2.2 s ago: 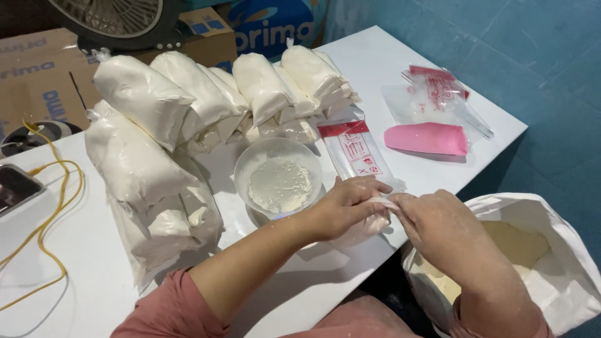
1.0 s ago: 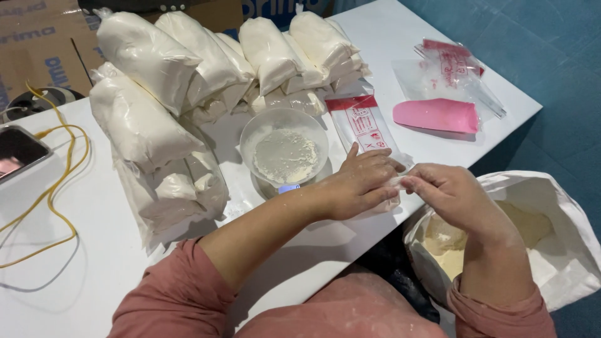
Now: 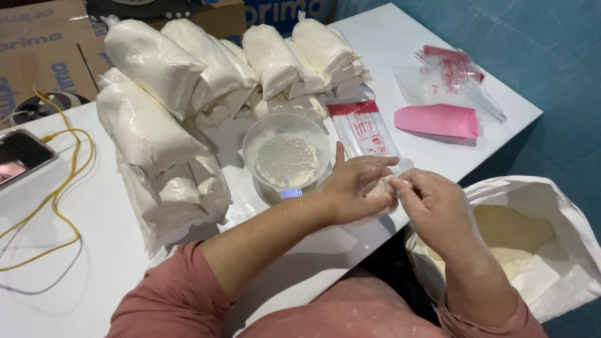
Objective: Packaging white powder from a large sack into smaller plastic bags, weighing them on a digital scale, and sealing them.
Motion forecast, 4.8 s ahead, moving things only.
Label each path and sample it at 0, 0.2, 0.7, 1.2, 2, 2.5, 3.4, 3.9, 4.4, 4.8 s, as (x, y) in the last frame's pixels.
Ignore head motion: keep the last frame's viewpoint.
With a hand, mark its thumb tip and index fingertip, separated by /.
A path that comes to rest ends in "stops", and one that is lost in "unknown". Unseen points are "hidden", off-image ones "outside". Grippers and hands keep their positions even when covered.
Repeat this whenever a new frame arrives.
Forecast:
plastic bag of white powder: (377, 195) (371, 209) (362, 202) (363, 207) (379, 211) (375, 216) (367, 217) (365, 215) (362, 217) (374, 205)
left hand: (392, 198)/(395, 185) (387, 191)/(393, 188) (385, 189)/(376, 173) (369, 184)/(373, 175) (382, 185)/(375, 187) (383, 186)/(382, 184) (386, 186)/(389, 182) (379, 187)/(380, 172) (382, 190)/(379, 181) (400, 214)/(389, 183)
right hand: (392, 182)/(394, 185) (379, 181)/(388, 182) (383, 184)/(386, 181) (375, 198)/(387, 196) (392, 192)/(393, 186) (385, 205)/(396, 202) (381, 198)/(386, 193) (377, 199)/(381, 197) (371, 203)/(377, 200) (371, 207)/(382, 208)

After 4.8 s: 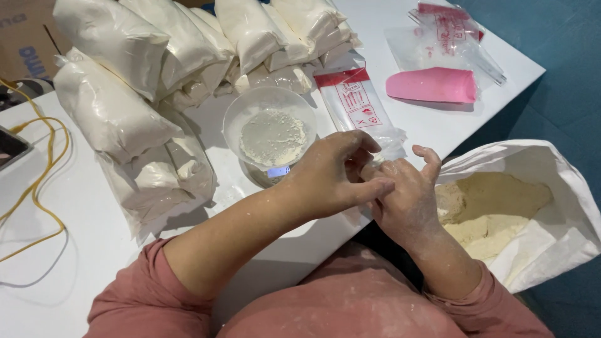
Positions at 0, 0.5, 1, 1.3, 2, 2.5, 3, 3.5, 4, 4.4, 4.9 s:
plastic bag of white powder: (362, 178) (354, 194) (349, 193) (356, 191) (362, 191) (363, 187) (357, 185) (356, 192) (356, 199) (358, 184) (351, 191)
left hand: (387, 187)/(376, 154) (359, 168)/(374, 151) (367, 163)/(372, 151) (371, 160)/(366, 147) (368, 165)/(380, 126) (381, 171)/(386, 159) (381, 160)/(382, 166) (375, 165)/(378, 159) (367, 169)/(372, 160) (362, 153)/(372, 153) (353, 149)/(350, 146)
right hand: (359, 181)/(370, 181) (361, 177)/(365, 170) (364, 177)/(364, 174) (370, 174)/(372, 173) (368, 165)/(372, 156) (384, 151)/(382, 148) (393, 156)/(389, 147) (377, 185)/(385, 184) (366, 163)/(376, 172) (368, 157)/(370, 141) (357, 169)/(368, 167)

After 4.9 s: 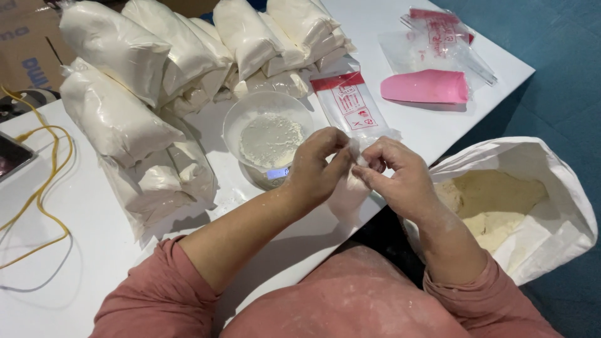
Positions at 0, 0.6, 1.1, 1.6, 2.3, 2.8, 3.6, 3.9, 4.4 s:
left hand: (351, 150)/(348, 148) (358, 171)/(361, 159) (353, 157)/(354, 144) (350, 152)/(353, 137) (353, 150)/(348, 140) (356, 161)/(357, 152) (355, 157)/(360, 143) (356, 158)/(358, 137) (356, 155)/(362, 123)
right hand: (355, 170)/(366, 168) (355, 176)/(364, 174) (348, 183)/(349, 174) (362, 150)/(356, 147) (357, 162)/(355, 156) (360, 155)/(364, 150) (369, 156)/(371, 160) (365, 156)/(368, 158) (363, 155)/(364, 156)

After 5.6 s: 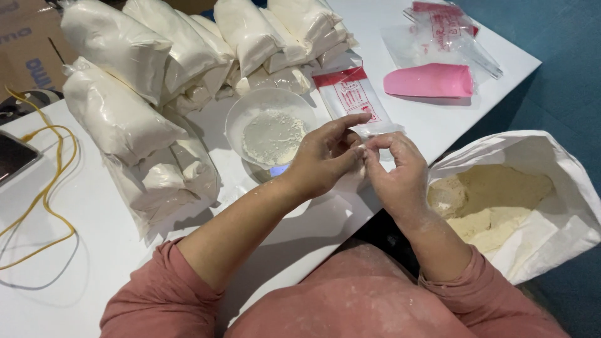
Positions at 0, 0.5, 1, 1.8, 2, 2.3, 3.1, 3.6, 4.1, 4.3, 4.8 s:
plastic bag of white powder: (354, 178) (352, 178) (362, 177) (366, 168) (368, 169) (371, 168) (368, 169) (367, 159) (362, 155) (366, 157) (346, 119)
left hand: (364, 152)/(370, 118) (361, 146)/(348, 101) (364, 155)/(364, 150) (361, 154)/(363, 145) (369, 160)/(369, 153) (368, 165)/(374, 151) (388, 195)/(370, 149) (374, 182)/(361, 155) (352, 150)/(349, 144) (367, 164)/(352, 141) (339, 121)/(329, 107)
right hand: (367, 152)/(368, 149) (363, 150)/(370, 153) (367, 160)/(374, 160) (365, 147)/(372, 144) (373, 156)/(388, 159) (379, 144)/(375, 155) (364, 192)/(364, 142) (377, 155)/(379, 139) (353, 161)/(382, 139) (386, 154)/(384, 141) (328, 166)/(342, 123)

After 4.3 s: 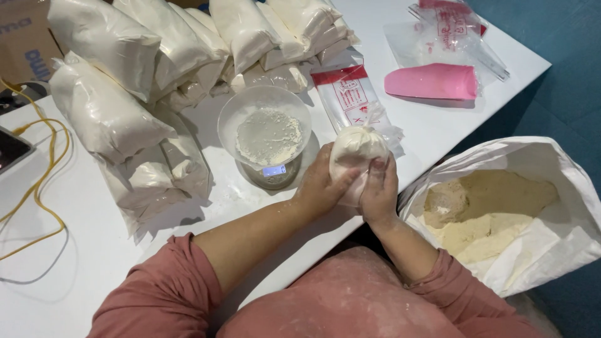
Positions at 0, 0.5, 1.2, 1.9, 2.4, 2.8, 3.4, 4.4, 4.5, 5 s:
plastic bag of white powder: (359, 161) (337, 124) (311, 91) outside outside (280, 1) stops
left hand: (358, 171)/(344, 145) (326, 127)/(318, 112) (303, 119)/(279, 81) (247, 69)/(235, 33) (256, 73)/(254, 47) (279, 75)/(262, 35) (370, 125)/(380, 97) (364, 146)/(366, 133) (363, 144)/(364, 131) (359, 145)/(359, 134)
right hand: (379, 160)/(377, 146) (314, 173)/(332, 128) (300, 126)/(314, 106) outside outside (297, 8)/(299, 2) (392, 124)/(381, 122) (371, 140)/(373, 151) (370, 141)/(373, 149) (362, 140)/(368, 146)

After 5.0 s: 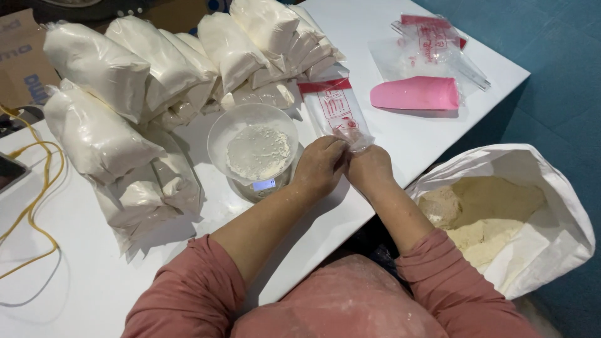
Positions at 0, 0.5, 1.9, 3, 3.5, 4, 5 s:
red-printed pack of plastic bags: (334, 110) (333, 109) (331, 110) (330, 107) (335, 119) (335, 121) (329, 121)
empty clear plastic bag: hidden hidden hidden hidden (357, 151) (364, 154) (372, 46)
left hand: (346, 159)/(346, 148) (346, 153)/(345, 145) (344, 151)/(342, 146) (343, 148)/(341, 147) (349, 169)/(349, 134) (343, 165)/(343, 133) (375, 184)/(370, 151)
right hand: (350, 153)/(356, 159) (351, 147)/(358, 151) (349, 144)/(353, 152) (343, 142)/(352, 145) (352, 165)/(357, 171) (387, 147)/(384, 145) outside

